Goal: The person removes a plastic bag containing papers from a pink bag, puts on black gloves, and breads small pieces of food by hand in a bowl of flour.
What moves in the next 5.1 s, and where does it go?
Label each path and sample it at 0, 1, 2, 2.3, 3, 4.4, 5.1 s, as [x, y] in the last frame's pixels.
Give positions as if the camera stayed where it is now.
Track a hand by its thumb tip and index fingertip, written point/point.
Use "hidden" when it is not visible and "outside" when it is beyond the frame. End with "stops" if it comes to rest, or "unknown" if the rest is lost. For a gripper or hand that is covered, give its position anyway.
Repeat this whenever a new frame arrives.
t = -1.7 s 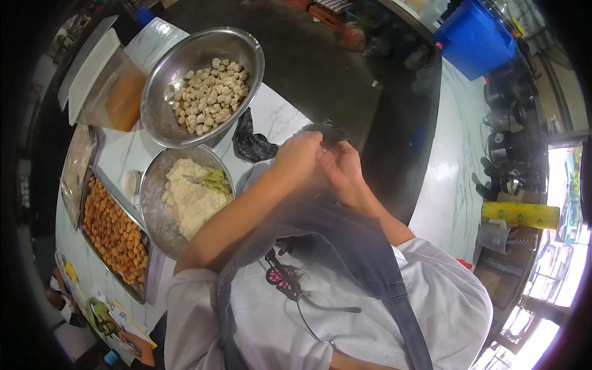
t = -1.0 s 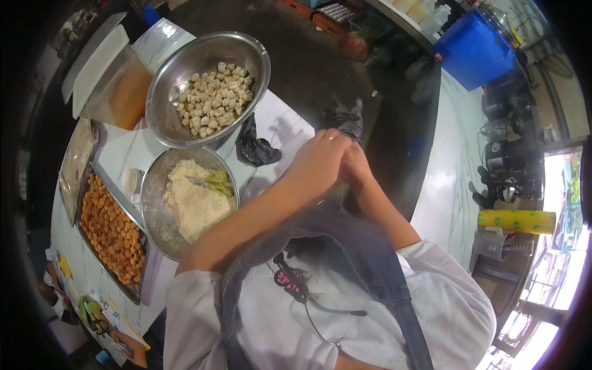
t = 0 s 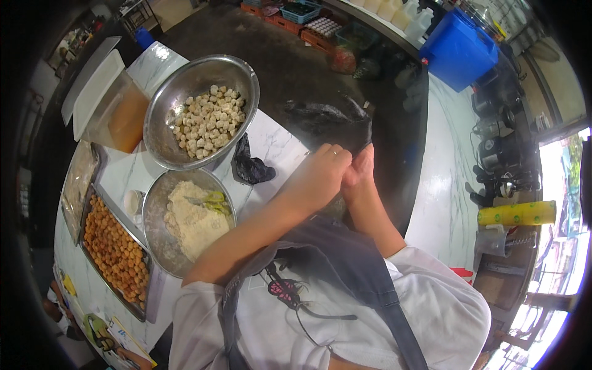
black disposable glove: [344, 128] [348, 93] [341, 131] [338, 131] hidden hidden hidden
black disposable glove: [249, 166] [249, 166] [249, 166] [249, 166] [243, 162] [282, 102] [271, 120]
left hand: [343, 166]/[343, 165] [343, 173]/[341, 168] [324, 164]/[313, 151] [329, 188]/[326, 187] [271, 178]/[264, 173] [291, 110]/[289, 108] [265, 120]/[269, 103]
right hand: [358, 124]/[348, 119] [338, 76]/[336, 61] [330, 95]/[310, 82] [349, 89]/[320, 79] [302, 131]/[299, 123] [284, 96]/[276, 91] [299, 107]/[294, 103]

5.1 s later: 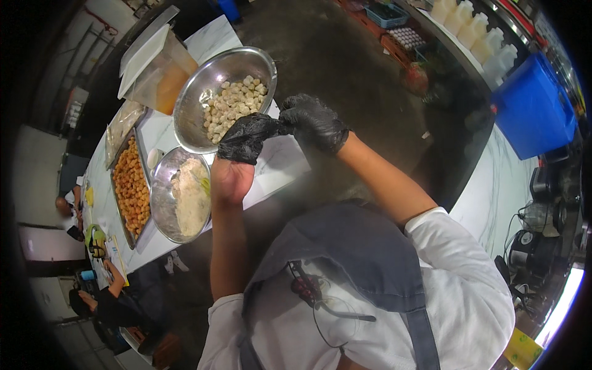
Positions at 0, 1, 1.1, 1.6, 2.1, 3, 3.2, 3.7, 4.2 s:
black disposable glove: [246, 137] [238, 136] [242, 136] [259, 144] [257, 150] [250, 161] stops
left hand: [230, 139]/[246, 120] [229, 139]/[235, 121] [234, 138]/[239, 120] [244, 150]/[257, 127] [233, 152]/[255, 126] [232, 165]/[251, 136] [230, 169]/[252, 135] [232, 159]/[251, 135] [230, 158]/[252, 133]
right hand: [287, 128]/[282, 123] [288, 126]/[286, 120] [284, 123]/[286, 113] [279, 121]/[274, 121] [281, 129]/[271, 121] [274, 123]/[275, 119] [277, 110]/[277, 108] [282, 147]/[266, 133] [278, 130]/[271, 120]

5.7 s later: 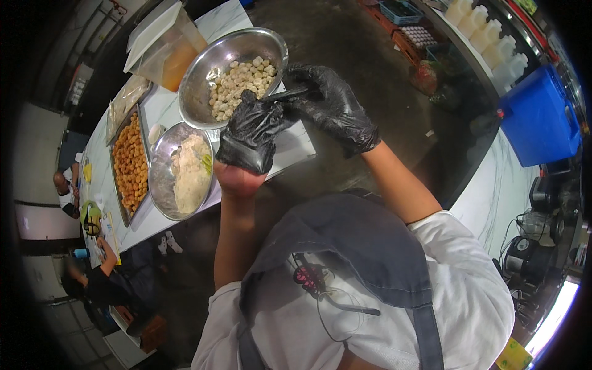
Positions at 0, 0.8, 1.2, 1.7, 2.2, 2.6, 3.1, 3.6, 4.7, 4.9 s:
black disposable glove: [252, 132] [247, 118] [282, 104] [263, 105] [245, 109] [236, 117] [244, 121] [245, 113] [224, 141] [221, 146]
left hand: [226, 135]/[249, 106] [260, 129]/[265, 120] [263, 138]/[271, 118] [250, 103]/[267, 90] [214, 96]/[246, 71] [208, 103]/[247, 86] [213, 97]/[259, 73] [258, 95]/[264, 77] [154, 139]/[226, 69] [157, 137]/[230, 74]
right hand: [296, 98]/[294, 71] [271, 141]/[265, 128] [250, 155]/[249, 147] [270, 137]/[274, 127] [265, 160]/[263, 154] [263, 163]/[264, 159] [258, 179]/[257, 173] [256, 158]/[254, 145] [282, 118]/[278, 129] [284, 123]/[280, 133]

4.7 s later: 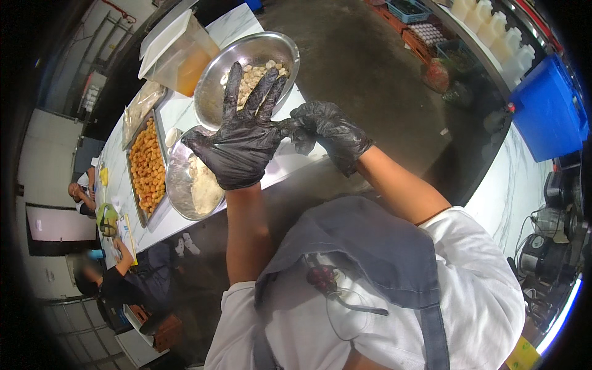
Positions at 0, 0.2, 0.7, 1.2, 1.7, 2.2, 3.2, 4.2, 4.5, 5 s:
black disposable glove: [240, 141] [238, 145] [232, 149] [238, 149] [236, 150] [241, 134] [242, 107] [253, 90] [255, 97] [214, 92]
left hand: [173, 139]/[239, 72] [175, 137]/[244, 76] [171, 139]/[241, 85] [181, 131]/[258, 82] [176, 138]/[245, 87] [188, 122]/[232, 76] [248, 84]/[231, 61] [256, 80]/[256, 61] [263, 73]/[258, 57] [202, 51]/[169, 35]
right hand: [295, 117]/[292, 128] [297, 122]/[295, 132] [297, 126]/[293, 133] [294, 146]/[292, 150] [303, 124]/[300, 132] [268, 164]/[273, 149] [269, 159]/[264, 152] [277, 140]/[273, 123] [279, 139]/[276, 137] [272, 125]/[271, 117]

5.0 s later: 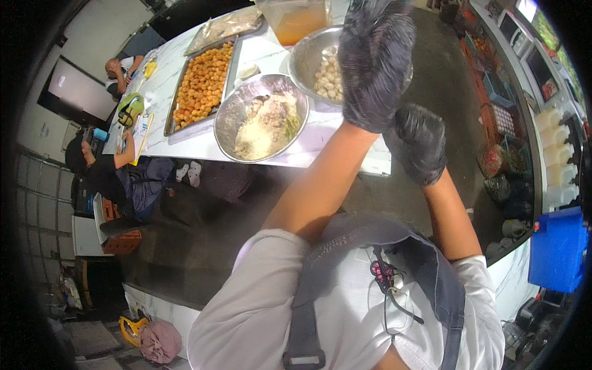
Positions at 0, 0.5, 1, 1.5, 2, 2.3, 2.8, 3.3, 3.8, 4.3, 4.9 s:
black disposable glove: [375, 67] [347, 75] [265, 87] hidden hidden hidden hidden hidden hidden hidden hidden
steel bowl of flour: [262, 118] [262, 118] [262, 118] [260, 116] [264, 124] [266, 125] [261, 132] [262, 131] [264, 121] stops
left hand: [411, 33]/outside [362, 19]/outside [268, 43]/[257, 25] [245, 102]/[244, 93] [257, 120]/[250, 113] [266, 125]/[256, 118] [262, 127]/[247, 122] [260, 131]/[247, 121] [263, 128]/[260, 114] [239, 120]/[243, 114] [276, 141]/[285, 131]
right hand: [388, 127]/[394, 121] [360, 154]/[366, 145] [288, 159]/[289, 152] [349, 162]/[345, 161] [338, 224]/[338, 225] [334, 234]/[336, 236] [331, 244]/[332, 247] [338, 228]/[340, 230] [354, 198]/[354, 199] [383, 179]/[382, 177] [411, 174]/[417, 170]

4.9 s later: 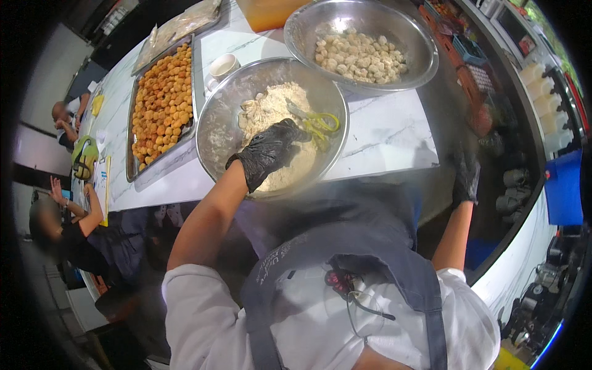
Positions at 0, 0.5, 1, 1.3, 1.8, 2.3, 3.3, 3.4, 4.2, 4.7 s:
left hand: [295, 152]/[303, 136] [263, 143]/[271, 127] [257, 114]/[264, 107] [243, 94]/[250, 80] [229, 135]/[237, 124] [229, 124]/[232, 119] [240, 151]/[233, 129] [261, 180]/[256, 134] [303, 166]/[315, 143] [264, 152]/[294, 150]
right hand: [456, 156]/[457, 150] [324, 119]/[314, 113] [301, 89]/[287, 97] [287, 95]/[271, 96] [293, 89]/[288, 101] [291, 91]/[281, 95] [315, 80]/[311, 99] [321, 82]/[315, 101] [322, 75]/[317, 87] [297, 94]/[296, 103]

